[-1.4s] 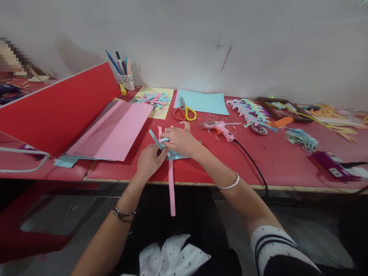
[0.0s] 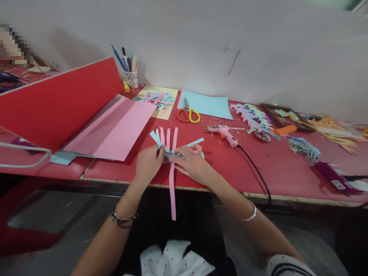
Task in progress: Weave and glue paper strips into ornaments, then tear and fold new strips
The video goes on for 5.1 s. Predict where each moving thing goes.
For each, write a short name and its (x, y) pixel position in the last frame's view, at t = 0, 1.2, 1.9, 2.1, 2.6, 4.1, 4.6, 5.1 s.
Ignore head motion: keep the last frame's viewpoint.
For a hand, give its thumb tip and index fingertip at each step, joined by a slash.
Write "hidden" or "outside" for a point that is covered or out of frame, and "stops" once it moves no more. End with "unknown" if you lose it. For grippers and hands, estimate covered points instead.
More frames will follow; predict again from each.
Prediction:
left hand: (163, 147)/(161, 157) (164, 147)/(162, 158) (163, 148)/(161, 157) (164, 148)/(162, 157) (164, 148)/(162, 156) (176, 160)/(169, 153) stops
right hand: (175, 163)/(170, 162) (173, 168)/(172, 167) (170, 157)/(171, 156) (175, 153)/(175, 154) (173, 159)/(171, 155) (174, 144)/(173, 141) (172, 141)/(171, 128) (182, 135)/(175, 136)

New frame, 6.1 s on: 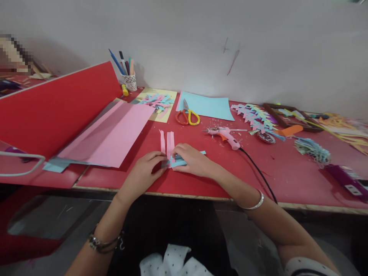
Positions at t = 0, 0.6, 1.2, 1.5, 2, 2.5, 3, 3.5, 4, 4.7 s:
left hand: (166, 165)/(168, 162) (164, 165)/(168, 164) (165, 164)/(167, 161) (158, 169)/(159, 164) (166, 177)/(166, 163) (171, 184)/(171, 165) (171, 186)/(170, 166) (170, 184)/(169, 166) (168, 177)/(169, 163) (169, 168)/(166, 150)

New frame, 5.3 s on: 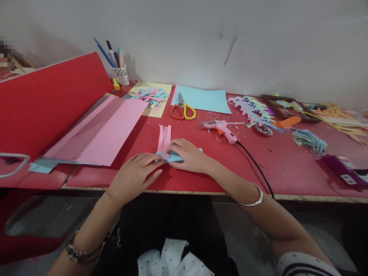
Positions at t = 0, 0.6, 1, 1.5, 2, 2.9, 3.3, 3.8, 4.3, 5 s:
pink hot glue gun: (223, 128) (223, 128) (223, 128) (223, 128) (223, 128) (223, 128) (223, 128) (222, 126) (227, 120) (193, 145)
left hand: (161, 168)/(164, 160) (160, 162)/(164, 162) (161, 163)/(164, 163) (161, 162)/(165, 163) (168, 159)/(164, 162) (167, 154)/(160, 163) (165, 153)/(158, 165) (164, 154)/(156, 165) (160, 153)/(153, 167) (156, 153)/(152, 167)
right hand: (169, 162)/(166, 156) (168, 162)/(166, 154) (168, 161)/(167, 157) (167, 162)/(166, 157) (176, 161)/(172, 160) (181, 164)/(178, 155) (191, 156)/(187, 156) (226, 130)/(226, 128) (229, 130)/(228, 127) (195, 158)/(197, 147)

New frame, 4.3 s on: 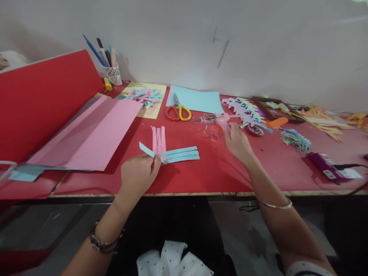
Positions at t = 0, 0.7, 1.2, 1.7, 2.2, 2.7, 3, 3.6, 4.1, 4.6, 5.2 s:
pink hot glue gun: (222, 121) (189, 146) (191, 146) (197, 146) (207, 146) (218, 146) (224, 146) (236, 131) (227, 140) stops
left hand: (157, 155)/(149, 170) (153, 155)/(149, 169) (153, 155)/(148, 170) (153, 155)/(148, 170) (153, 155)/(149, 171) (153, 155)/(148, 172) (153, 155)/(149, 171) (154, 155)/(148, 170) (160, 158)/(153, 168) (159, 164)/(159, 167) (158, 164)/(159, 166)
right hand: (224, 131)/(222, 127) (192, 159)/(193, 148) (197, 157)/(195, 147) (204, 156)/(201, 147) (213, 157)/(209, 148) (223, 157)/(221, 148) (229, 158)/(227, 149) (233, 145)/(237, 139) (154, 168)/(152, 140) (191, 149)/(187, 150) (193, 154)/(188, 154)

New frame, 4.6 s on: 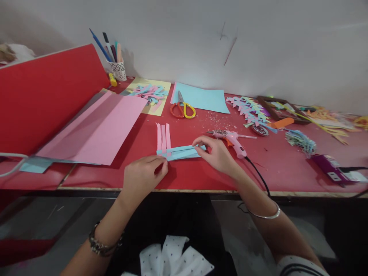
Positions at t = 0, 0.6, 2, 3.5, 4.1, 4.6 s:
left hand: (164, 161)/(164, 164) (163, 161)/(164, 162) (164, 161)/(164, 162) (164, 160)/(165, 161) (160, 165)/(168, 163) (160, 157)/(159, 151)
right hand: (197, 147)/(192, 148) (198, 152)/(193, 152) (173, 170)/(172, 160) (208, 164)/(205, 154) (189, 154)/(186, 152) (177, 162)/(177, 152)

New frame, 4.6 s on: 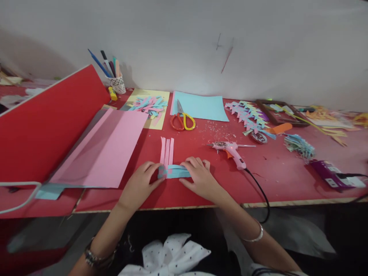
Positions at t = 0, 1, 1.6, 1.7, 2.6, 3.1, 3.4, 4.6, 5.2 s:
woven pink and blue paper strips: (173, 168) (180, 162) (178, 166) (178, 166) (176, 167) (176, 167) (176, 167) (179, 165) (179, 165)
pink hot glue gun: (232, 150) (232, 150) (232, 149) (233, 148) (203, 155) (201, 155) (203, 155) (219, 152) (227, 149)
left hand: (164, 175)/(163, 167) (178, 160)/(176, 164) (162, 159)/(164, 174) stops
right hand: (180, 178)/(180, 167) (184, 161)/(179, 158) (233, 160)/(233, 156) (236, 158)/(234, 154) (201, 167)/(207, 156) (202, 165)/(205, 156) (204, 165)/(206, 156) (222, 161)/(221, 154) (231, 159)/(230, 152)

